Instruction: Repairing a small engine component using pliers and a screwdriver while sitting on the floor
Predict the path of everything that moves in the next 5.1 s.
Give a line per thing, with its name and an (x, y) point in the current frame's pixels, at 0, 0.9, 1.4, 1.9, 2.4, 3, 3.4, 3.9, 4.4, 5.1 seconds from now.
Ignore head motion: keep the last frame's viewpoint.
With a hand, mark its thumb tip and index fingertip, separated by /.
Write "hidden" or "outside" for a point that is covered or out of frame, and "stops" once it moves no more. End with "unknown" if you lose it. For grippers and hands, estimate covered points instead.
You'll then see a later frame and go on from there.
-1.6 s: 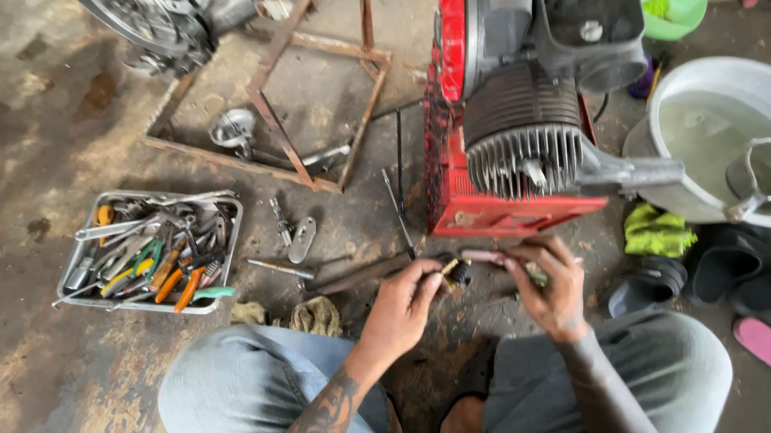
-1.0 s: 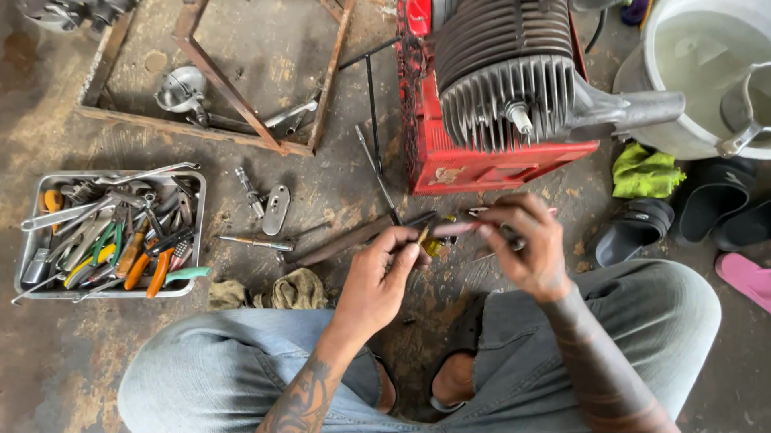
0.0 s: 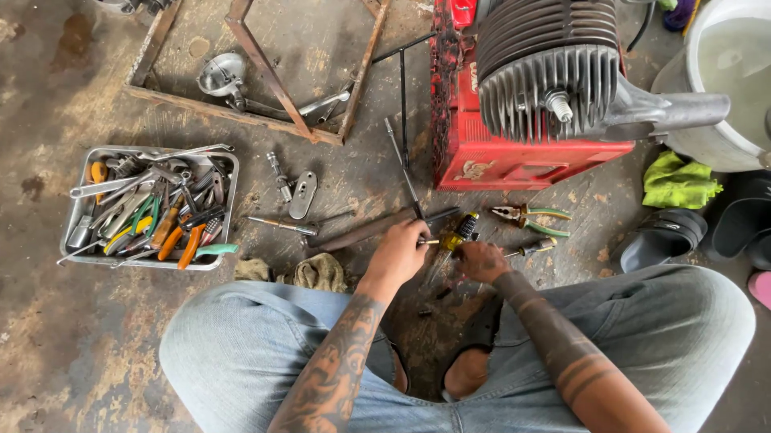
yellow and black screwdriver: (458, 235) (458, 235) (458, 235) (458, 235) (458, 235) (458, 235) (458, 235) (465, 225) (458, 220) (400, 203)
slim red utility knife: (453, 283) (459, 239) stops
left hand: (426, 251)/(428, 242) (377, 257)/(377, 228) (385, 268)/(376, 237) (392, 267)/(382, 242) (391, 263)/(385, 241) (388, 260)/(382, 241) (397, 253)/(384, 243) (393, 249)/(377, 243) (395, 263)/(378, 246) (388, 259)/(374, 243)
right hand: (452, 266)/(461, 258) (440, 250)/(437, 229) (428, 255)/(429, 237) (409, 251)/(409, 243) (404, 250)/(405, 242) (408, 259)/(403, 250) (509, 240)/(512, 237) (477, 239)/(481, 228) (452, 236)/(477, 206) (412, 227)/(428, 185)

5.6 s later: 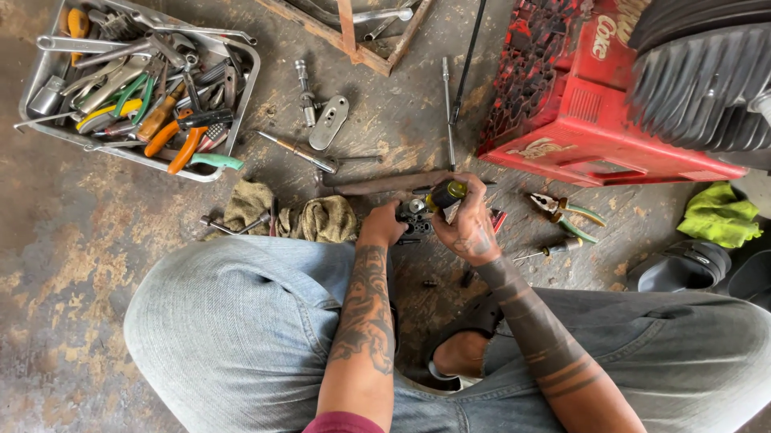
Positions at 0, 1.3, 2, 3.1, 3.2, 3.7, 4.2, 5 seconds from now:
yellow and black screwdriver: (446, 196) (428, 206) (438, 202) (424, 210) (423, 211) (417, 213) (415, 211) (406, 220)
right hand: (438, 214)/(460, 175) (422, 220)/(431, 188) (428, 215)/(449, 187) (423, 220)/(430, 194) (422, 219)/(429, 195) (420, 225)/(418, 191) (409, 218)/(411, 189) (425, 206)/(427, 167)

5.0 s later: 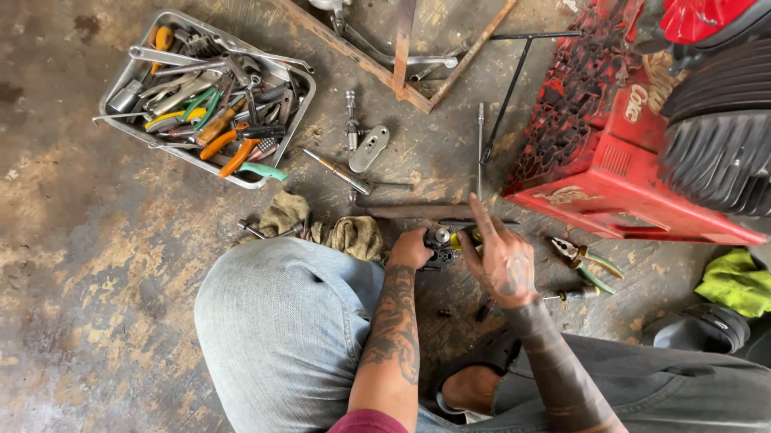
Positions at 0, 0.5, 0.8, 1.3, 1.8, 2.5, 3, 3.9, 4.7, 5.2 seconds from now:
right hand: (465, 232)/(472, 197) (459, 237)/(485, 221) (462, 230)/(480, 204) (466, 230)/(492, 222) (465, 242)/(476, 211) (467, 246)/(476, 213) (462, 235)/(475, 209) (459, 241)/(468, 216) (459, 234)/(475, 214) (469, 240)/(482, 206)

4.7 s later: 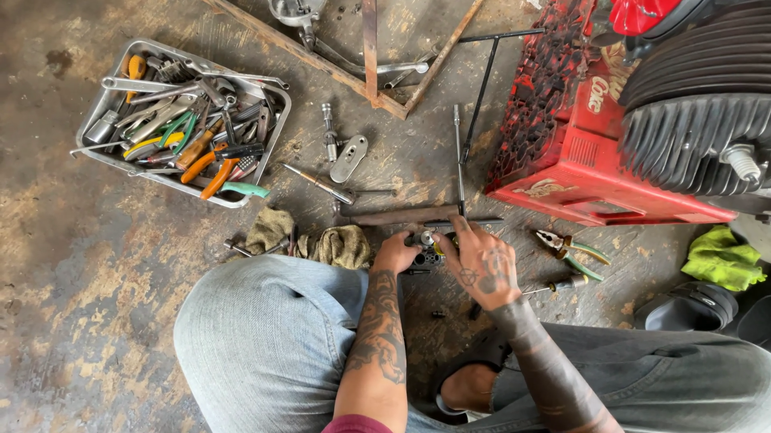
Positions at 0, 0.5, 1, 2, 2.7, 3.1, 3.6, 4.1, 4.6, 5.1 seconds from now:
right hand: (439, 238)/(454, 217) (449, 242)/(460, 208) (436, 239)/(455, 215) (438, 242)/(446, 211) (441, 253)/(449, 226) (439, 262)/(439, 231) (441, 262)/(442, 230) (440, 262)/(442, 232) (434, 254)/(438, 228) (439, 251)/(447, 240)

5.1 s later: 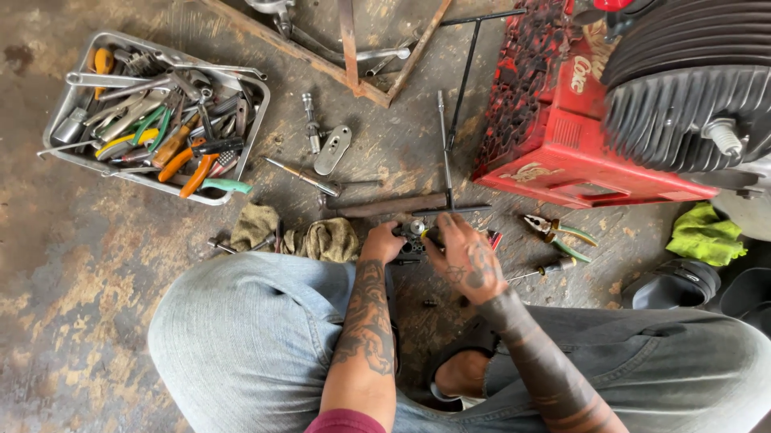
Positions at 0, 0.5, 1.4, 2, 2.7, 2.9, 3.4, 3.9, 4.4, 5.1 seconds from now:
small metal carburetor: (413, 236) (412, 237) (414, 236) (414, 236) (412, 236) (409, 239) (419, 257) (421, 254) (417, 247) (423, 240)
left hand: (403, 239)/(392, 224) (405, 242)/(392, 226) (406, 241)/(393, 227) (407, 241)/(393, 227) (405, 240)/(392, 226) (398, 238)/(388, 223) (408, 211)/(419, 197) (406, 230)/(405, 223) (411, 222)/(410, 212) (401, 219)/(408, 212)
right hand: (427, 239)/(435, 228) (433, 239)/(444, 221) (435, 233)/(444, 217) (431, 241)/(443, 221) (419, 240)/(421, 218) (415, 242)/(424, 224) (435, 239)/(447, 222) (435, 243)/(451, 217) (433, 255)/(435, 211) (437, 252)/(446, 216)

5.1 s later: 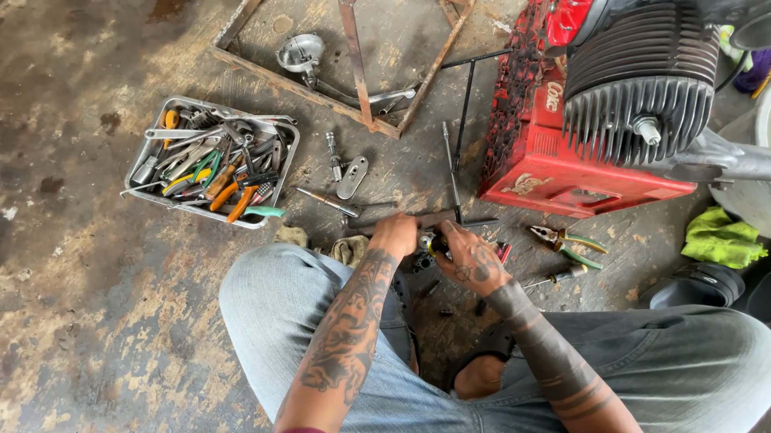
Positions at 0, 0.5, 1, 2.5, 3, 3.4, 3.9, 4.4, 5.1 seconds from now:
left hand: (407, 237)/(414, 231) (410, 238)/(417, 234) (412, 245)/(415, 233) (405, 249)/(402, 242) (407, 233)/(414, 234) (412, 237)/(416, 238) (411, 242)/(415, 240) (410, 248)/(408, 238) (407, 254)/(411, 240)
right hand: (435, 258)/(442, 227) (434, 253)/(442, 228) (430, 242)/(431, 221) (424, 243)/(429, 217) (432, 253)/(443, 225) (435, 248)/(443, 226) (434, 240)/(449, 223) (434, 241)/(446, 223) (445, 247)/(454, 216)

